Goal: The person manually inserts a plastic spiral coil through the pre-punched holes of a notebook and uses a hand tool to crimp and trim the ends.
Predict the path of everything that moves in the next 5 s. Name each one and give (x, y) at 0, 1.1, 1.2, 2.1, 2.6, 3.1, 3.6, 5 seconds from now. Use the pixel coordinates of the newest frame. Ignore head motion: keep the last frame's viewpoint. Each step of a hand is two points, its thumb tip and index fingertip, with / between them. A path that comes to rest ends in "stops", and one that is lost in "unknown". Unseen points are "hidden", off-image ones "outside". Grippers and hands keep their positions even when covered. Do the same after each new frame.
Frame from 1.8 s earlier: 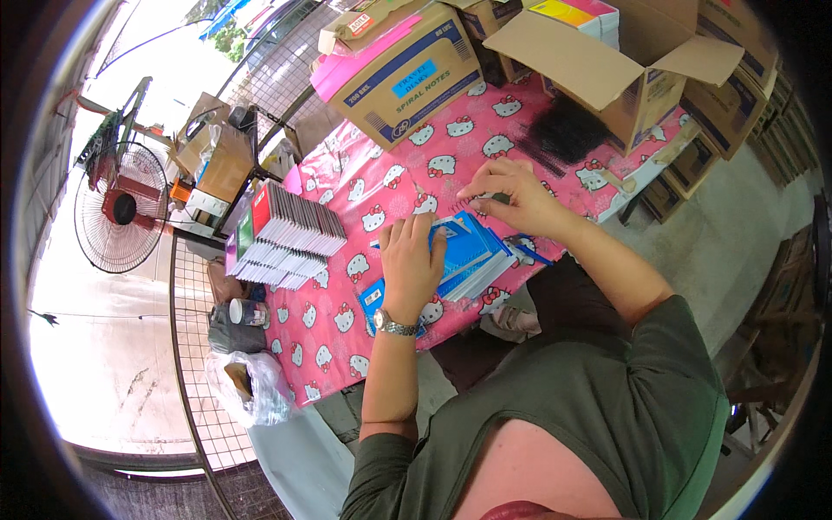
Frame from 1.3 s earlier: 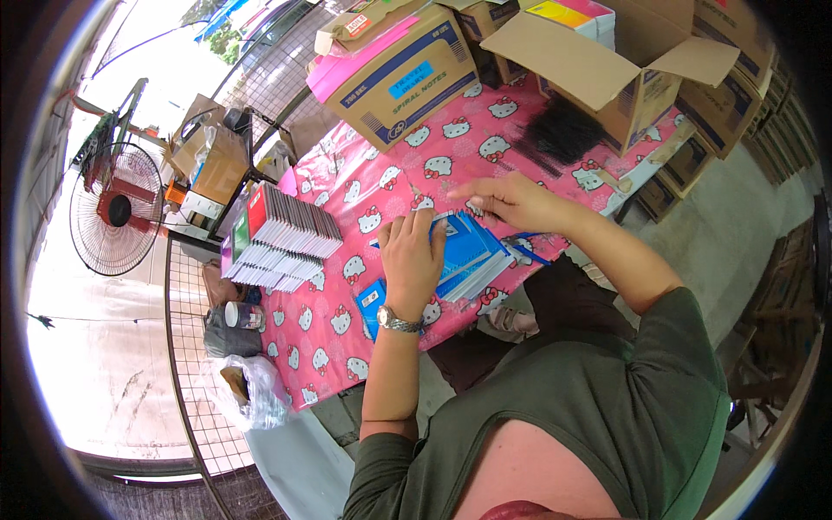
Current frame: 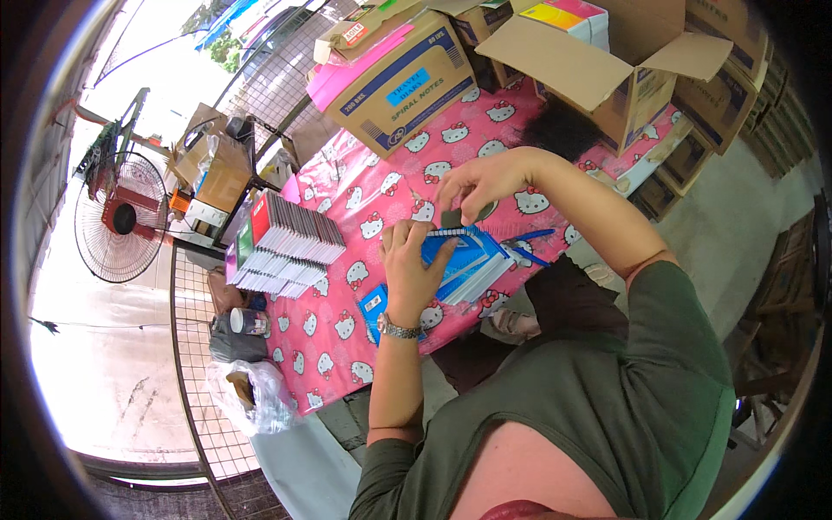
dark green rubber pad: (442, 208) (423, 217) (419, 220) (493, 210) stops
blue-handled pliers: (523, 244) (523, 244) (523, 244) (518, 251) (428, 259) (478, 226) (521, 253) (521, 253)
blue notebook: (439, 243) (428, 251) (428, 251) (429, 236) (427, 230) (367, 251) (385, 318) (371, 314)
black spiral coil: (468, 231) (452, 233) (439, 236) (411, 208) (416, 214) (371, 245) hidden hidden
left hand: (451, 243)/(431, 228) (418, 251)/(402, 240) (413, 248)/(399, 235) (389, 244)/(391, 242) (399, 251)/(401, 246) (347, 272)/(338, 261) (368, 289)/(363, 279) (451, 235)/(443, 220)
right hand: (467, 226)/(431, 215) (424, 221)/(401, 224) (421, 224)/(400, 229) (520, 258)/(520, 226) (443, 282)/(426, 243) (475, 244)/(462, 212) (521, 199)/(522, 190) (469, 224)/(457, 210)

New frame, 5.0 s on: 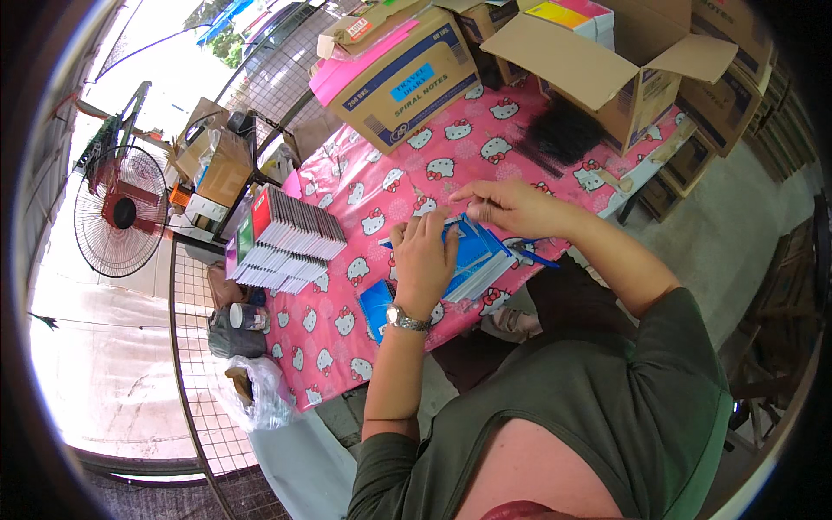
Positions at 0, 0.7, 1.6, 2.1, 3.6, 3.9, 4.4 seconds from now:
dark green rubber pad: (495, 205) (487, 209) (444, 218) (433, 208) (497, 198) stops
blue-handled pliers: (528, 251) (528, 251) (528, 251) (528, 251) (502, 216) (425, 242) (468, 234)
blue notebook: (449, 235) (446, 240) (443, 243) (440, 249) (433, 225) (436, 220) (384, 235)
black spiral coil: (478, 212) (497, 222) (475, 230) (468, 232) (419, 201) (427, 201) (374, 231)
left hand: (455, 230)/(447, 215) (448, 238)/(438, 228) (455, 241)/(432, 225) (440, 247)/(419, 233) (402, 227)/(403, 231) (406, 232)/(404, 226) (371, 273)/(365, 267)
right hand: (474, 219)/(462, 205) (482, 213)/(487, 193) (462, 228)/(445, 222) (444, 210)/(420, 218) (497, 226)/(497, 192) (440, 258)/(426, 224) (464, 245)/(453, 218)

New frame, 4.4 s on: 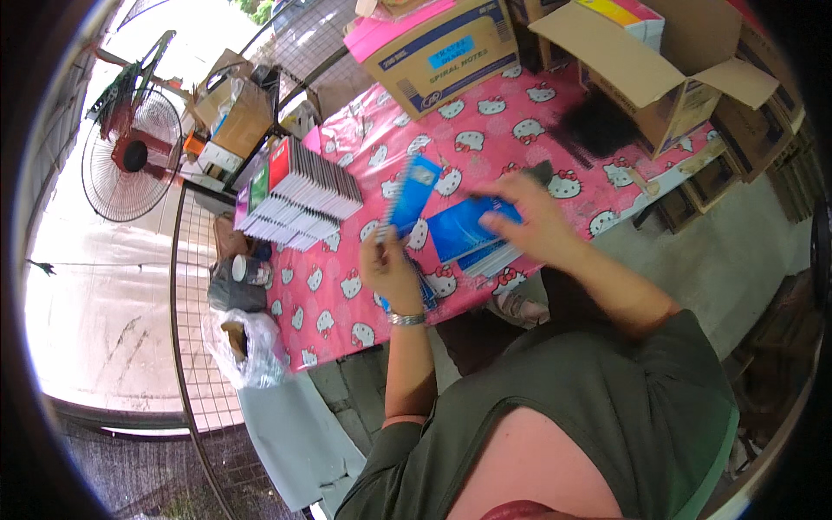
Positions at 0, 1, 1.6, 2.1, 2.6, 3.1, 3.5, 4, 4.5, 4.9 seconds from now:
dark green rubber pad: (539, 173) (539, 173) (539, 173) (539, 173) (539, 173) (539, 173) (521, 177) (498, 186) (493, 174) (464, 184)
blue-handled pliers: (498, 208) (550, 228) stops
blue notebook: (412, 198) (389, 274) stops
blue notebook: (464, 227) (479, 218) (490, 218) (471, 203) (476, 210) (480, 215) (473, 213) (473, 213) (473, 216) (466, 217)
black spiral coil: hidden hidden (560, 127) (501, 178) (499, 193) (494, 206) (505, 211) (518, 202) (506, 208) (488, 201)
left hand: (389, 236)/(384, 229) (490, 248)/(488, 231) (485, 239)/(489, 222) (471, 201)/(467, 187) (476, 207)/(470, 196) (483, 214)/(476, 199) (472, 213)/(460, 202) (480, 215)/(464, 199) (480, 216)/(459, 198) (460, 215)/(442, 201)
right hand: (492, 219)/(484, 190) (567, 142)/(562, 130) (561, 126)/(558, 121) (506, 187)/(490, 177) (516, 194)/(497, 187) (497, 210)/(483, 185) (511, 181)/(519, 167) (510, 191)/(477, 190) (501, 189)/(464, 187) (479, 187)/(446, 186)

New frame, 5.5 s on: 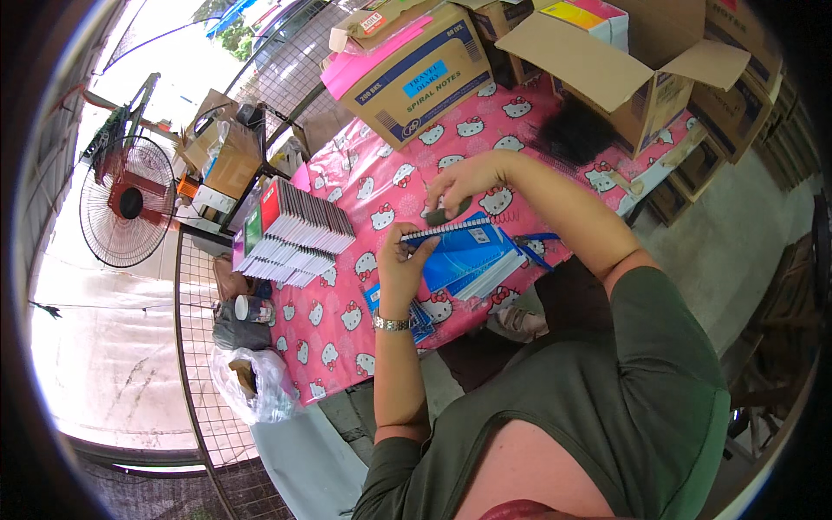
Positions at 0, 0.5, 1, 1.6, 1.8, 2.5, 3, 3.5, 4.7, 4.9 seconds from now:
dark green rubber pad: (443, 213) (518, 199) (518, 199) (518, 199) (518, 199) (518, 199) (518, 199) (518, 199) hidden hidden
blue-handled pliers: (529, 246) (526, 244) (534, 243) (442, 255) (435, 260) (528, 245) (536, 246) stops
blue notebook: (449, 243) (457, 237) (455, 229) (458, 220) (455, 220) (387, 307) stops
blue notebook: hidden hidden hidden hidden hidden (464, 250) (468, 248) (454, 236) stops
black spiral coil: (449, 227) (444, 208) (437, 207) (443, 211) (441, 208) hidden hidden hidden hidden hidden
black spiral coil: hidden hidden hidden hidden hidden hidden (545, 151) (496, 203) (483, 216) (482, 227)
left hand: (434, 238)/(422, 231) (425, 231)/(413, 227) (420, 234)/(419, 241) (419, 239)/(416, 237) (422, 250)/(419, 243) (363, 272)/(359, 267) (470, 272)/(468, 255) (455, 230)/(450, 219) (469, 231)/(463, 212) (466, 235)/(461, 219)
right hand: (447, 210)/(438, 213) (532, 249)/(529, 218) (541, 251)/(540, 227) (457, 268)/(442, 234) (456, 270)/(441, 238) (533, 241)/(529, 223) (556, 167)/(554, 157) (490, 215)/(473, 197) (483, 219)/(468, 195) (485, 211)/(471, 196)

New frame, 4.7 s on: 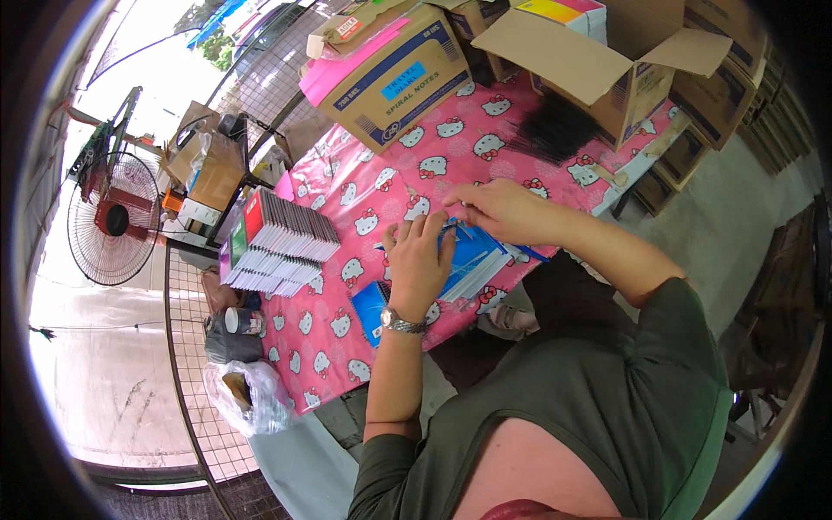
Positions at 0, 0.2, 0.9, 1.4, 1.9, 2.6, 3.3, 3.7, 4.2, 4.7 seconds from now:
dark green rubber pad: hidden hidden (459, 209) (442, 212) (427, 217) (495, 203) stops
blue-handled pliers: (526, 251) (526, 251) (526, 251) (526, 251) (526, 251) (526, 251) (430, 266) (434, 268) (514, 242) (514, 242)
blue notebook: (442, 237) (440, 242) (442, 246) (438, 243) (434, 251) (438, 241) (437, 230) (413, 225) (375, 314) (365, 315)
black spiral coil: (462, 218) (463, 229) (475, 233) (467, 228) (454, 233) (424, 213) (426, 213) (404, 220) hidden hidden
left hand: (449, 234)/(442, 216) (447, 239)/(440, 222) (454, 243)/(432, 230) (451, 242)/(424, 229) (427, 246)/(407, 237) (403, 246)/(397, 240) (408, 249)/(403, 239) (389, 258)/(381, 249) (369, 338)/(359, 337) (467, 273)/(465, 258)
right hand: (463, 222)/(446, 199) (464, 213)/(450, 199) (469, 221)/(442, 218) (459, 221)/(436, 218) (436, 222)/(415, 221) (502, 231)/(502, 197) (450, 284)/(428, 246) (441, 281)/(427, 256) (522, 199)/(520, 182) (528, 146)/(521, 136)

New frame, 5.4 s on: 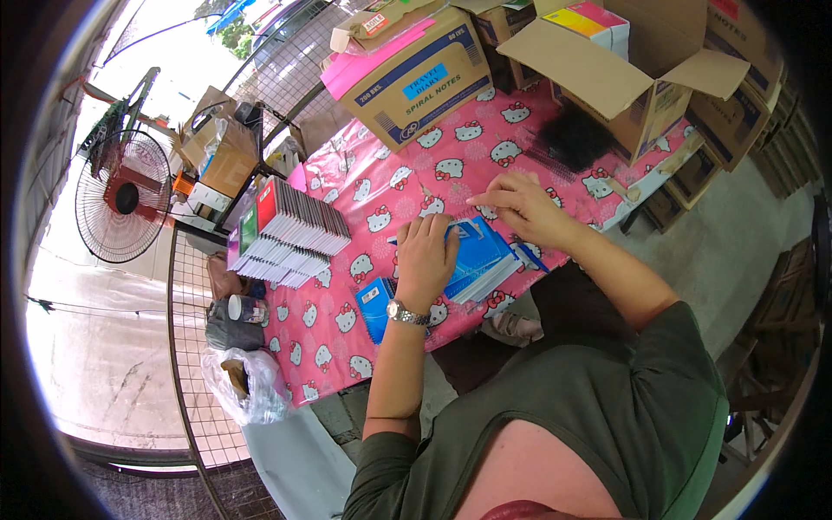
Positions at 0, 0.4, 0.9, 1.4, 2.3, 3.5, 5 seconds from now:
dark green rubber pad: (508, 211) (508, 211) (508, 211) (498, 205) (479, 196) (451, 204) hidden
black spiral coil: (490, 204) (493, 202) (492, 195) (492, 210) (514, 225) (478, 231) (434, 229)
left hand: (453, 231)/(448, 220) (457, 231)/(451, 221) (458, 229)/(451, 219) (463, 226)/(456, 213) (460, 243)/(442, 229) (452, 244)/(428, 229) (428, 240)/(421, 235)
right hand: (503, 208)/(475, 204) (510, 208)/(485, 205) (514, 203)/(479, 198) (502, 215)/(478, 200) (482, 206)/(461, 205) (457, 217)/(436, 219) (440, 230)/(437, 222)

